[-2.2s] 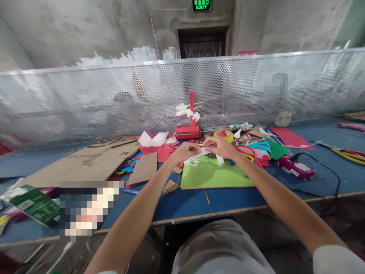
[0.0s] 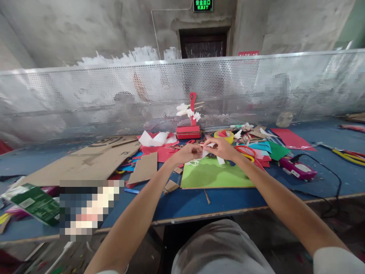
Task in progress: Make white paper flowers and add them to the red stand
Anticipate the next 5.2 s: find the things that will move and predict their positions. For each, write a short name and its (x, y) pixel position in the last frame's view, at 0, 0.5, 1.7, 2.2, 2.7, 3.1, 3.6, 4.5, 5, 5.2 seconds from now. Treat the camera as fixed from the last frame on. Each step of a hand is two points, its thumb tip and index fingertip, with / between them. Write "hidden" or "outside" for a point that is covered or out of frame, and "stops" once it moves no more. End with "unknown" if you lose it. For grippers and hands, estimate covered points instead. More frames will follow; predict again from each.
long white paper strip: (209, 149) (210, 148) (200, 150) (201, 151) (201, 151) (202, 150) stops
left hand: (203, 157)/(202, 156) (205, 153)/(206, 150) (200, 145)/(201, 144) (199, 145)/(198, 143) (198, 146)/(199, 142) (196, 147)/(200, 144) (198, 149)/(200, 148) (201, 148)/(199, 150) stops

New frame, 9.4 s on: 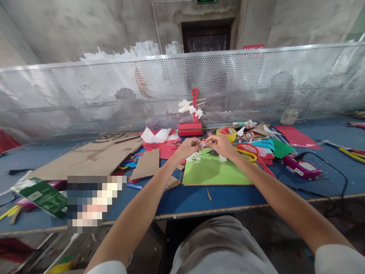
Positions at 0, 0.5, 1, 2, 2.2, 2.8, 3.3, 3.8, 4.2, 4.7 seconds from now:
right hand: (204, 144)/(204, 144) (205, 143)/(205, 143) (205, 141)/(207, 146) (204, 144)/(205, 145) (204, 143)/(205, 144) (204, 143)/(212, 152) (205, 147)/(205, 146) (204, 145)/(205, 146) (205, 144)/(210, 152) (207, 143)/(206, 143)

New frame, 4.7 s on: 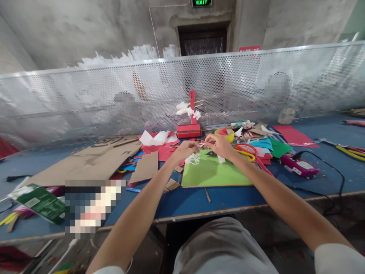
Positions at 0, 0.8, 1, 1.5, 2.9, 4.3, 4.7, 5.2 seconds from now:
long white paper strip: (204, 145) (220, 159) (220, 159) (220, 155) (207, 158) (202, 148) stops
left hand: (202, 147)/(200, 151) (204, 148)/(202, 151) (204, 148)/(202, 151) (193, 147)/(192, 148) (201, 151)/(206, 145) (204, 146)/(199, 150) stops
right hand: (205, 144)/(204, 144) (204, 142)/(211, 150) (203, 141)/(211, 151) (211, 137)/(217, 146) (204, 150)/(208, 145) (204, 145)/(204, 141) stops

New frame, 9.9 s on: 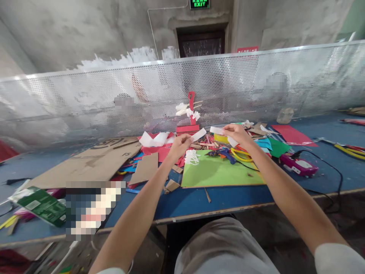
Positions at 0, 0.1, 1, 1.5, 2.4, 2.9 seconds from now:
long white paper strip: (224, 134) (223, 139) (225, 149) (226, 149) (230, 151) hidden
short white paper piece: (198, 135) (200, 137) (200, 143) (200, 145) (202, 146) (204, 146)
left hand: (194, 138)/(193, 142) (195, 140)/(195, 143) (198, 143)/(197, 145) (199, 145)/(198, 146) (201, 146)/(200, 148) (202, 148)/(200, 151)
right hand: (222, 132)/(222, 131) (221, 137)/(220, 136) (226, 145)/(226, 146) (222, 145)/(223, 142) (214, 138)/(210, 135) (205, 149)/(203, 144)

